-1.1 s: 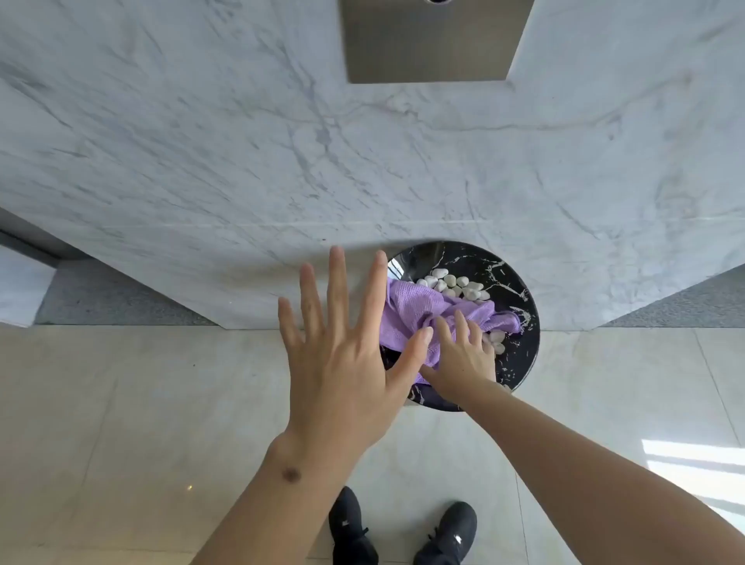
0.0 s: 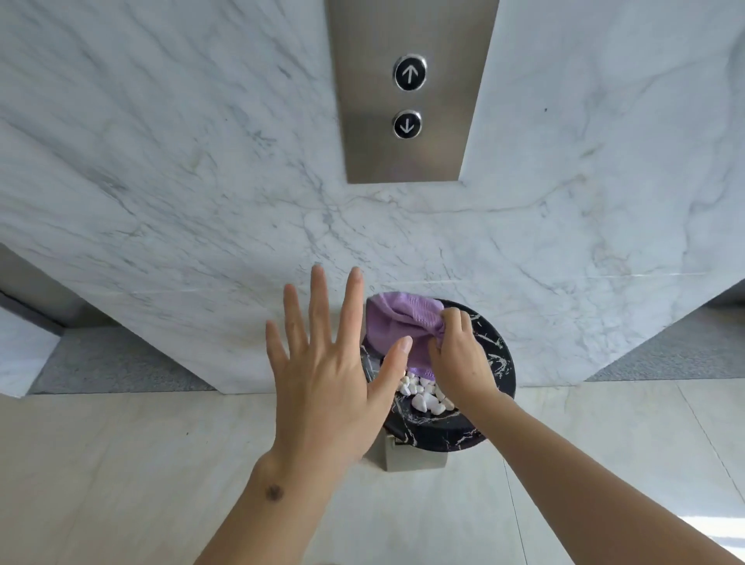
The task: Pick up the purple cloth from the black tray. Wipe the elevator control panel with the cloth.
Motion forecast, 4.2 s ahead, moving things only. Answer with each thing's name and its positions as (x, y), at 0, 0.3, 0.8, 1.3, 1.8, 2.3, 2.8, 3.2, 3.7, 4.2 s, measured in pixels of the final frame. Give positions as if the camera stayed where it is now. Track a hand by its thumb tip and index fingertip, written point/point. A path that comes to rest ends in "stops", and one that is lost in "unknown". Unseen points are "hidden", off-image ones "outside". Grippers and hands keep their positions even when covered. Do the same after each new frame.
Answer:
purple cloth: (410, 328) (440, 275) outside outside outside outside outside outside outside outside
left hand: (402, 340)/(354, 271) (413, 238)/(345, 140) outside outside outside outside outside outside outside outside
right hand: (437, 338)/(439, 328) (477, 276)/(474, 240) (553, 72)/outside (492, 24)/outside outside outside outside outside outside outside

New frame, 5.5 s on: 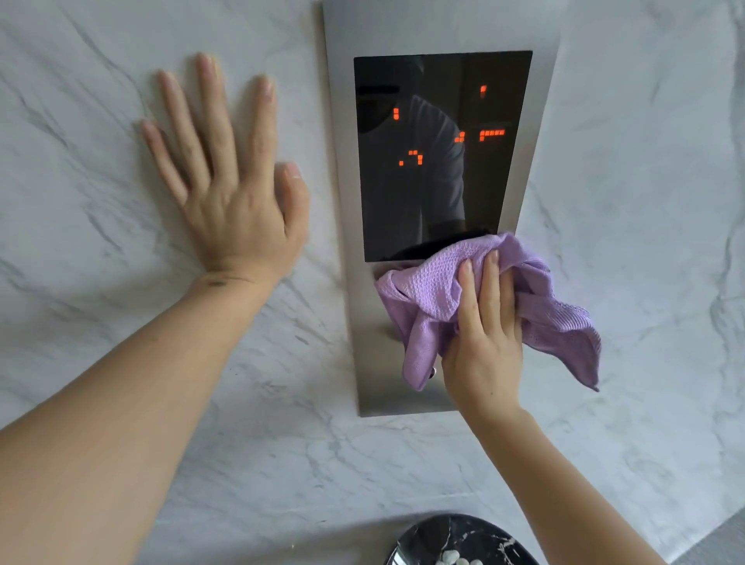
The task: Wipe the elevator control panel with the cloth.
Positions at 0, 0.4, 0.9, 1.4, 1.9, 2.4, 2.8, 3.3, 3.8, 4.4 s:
purple cloth: (480, 301) (463, 366) (451, 403) (450, 415) (419, 411) (380, 360) (384, 361) (438, 311) (467, 162) (500, 294)
left hand: (273, 163)/(250, 87) (274, 199)/(257, 141) (277, 208)/(261, 147) (281, 210)/(263, 145) (277, 213)/(261, 147) (276, 211)/(258, 148) (280, 215)/(258, 147) (280, 215)/(261, 150) (278, 216)/(263, 147) (329, 275)/(299, 193)
right hand: (471, 316)/(474, 263) (459, 394)/(459, 337) (438, 433)/(449, 372) (442, 464)/(442, 389) (415, 456)/(415, 380) (373, 398)/(365, 336) (381, 396)/(368, 335) (425, 324)/(423, 269) (438, 178)/(446, 120) (508, 316)/(507, 233)

